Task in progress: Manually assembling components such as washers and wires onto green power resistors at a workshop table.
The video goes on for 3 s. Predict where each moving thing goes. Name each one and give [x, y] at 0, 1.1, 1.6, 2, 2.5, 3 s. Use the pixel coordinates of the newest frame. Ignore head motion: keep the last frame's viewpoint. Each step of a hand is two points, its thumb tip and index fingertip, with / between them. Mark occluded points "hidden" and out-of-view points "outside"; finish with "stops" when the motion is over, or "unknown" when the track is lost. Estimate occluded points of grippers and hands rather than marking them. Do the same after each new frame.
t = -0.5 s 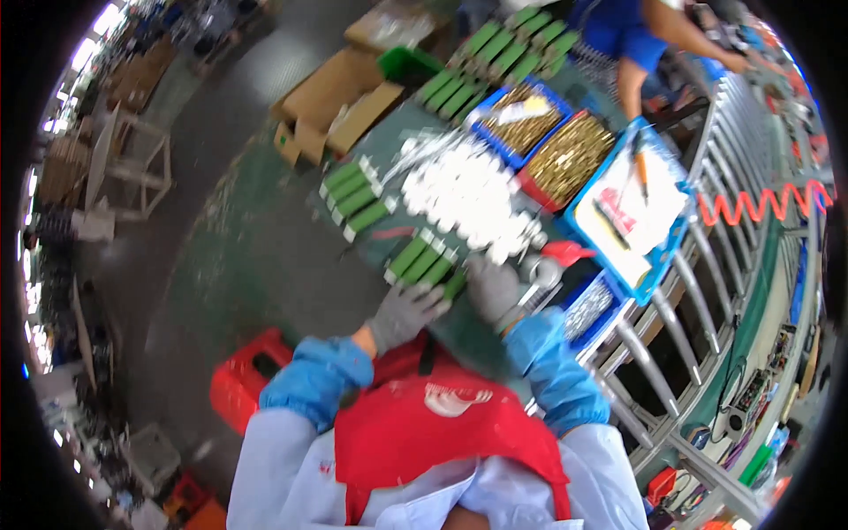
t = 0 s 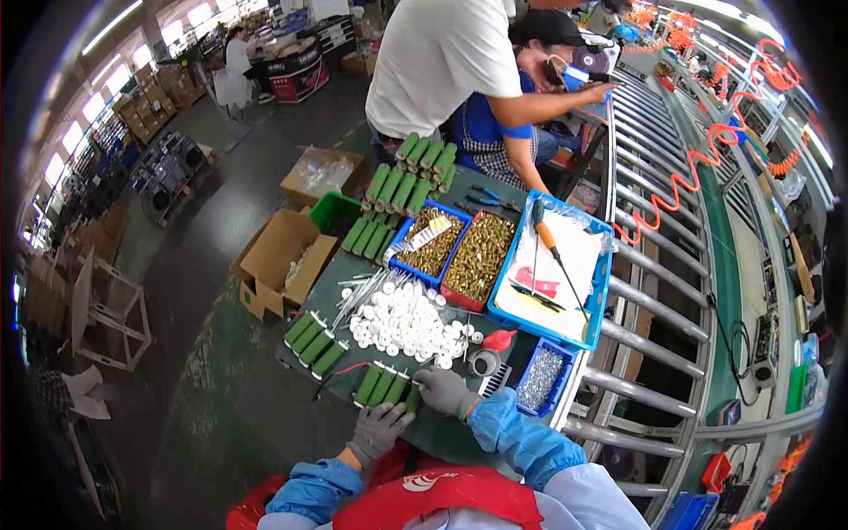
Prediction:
left hand: [398, 425]/[412, 412] [396, 422]/[407, 412] [397, 424]/[406, 415] [396, 427]/[405, 416] [398, 434]/[408, 421] [449, 392]/[450, 381]
right hand: [420, 381]/[419, 375] [403, 397]/[411, 375] [402, 396]/[411, 378] [399, 396]/[408, 381] [422, 457]/[438, 447] outside

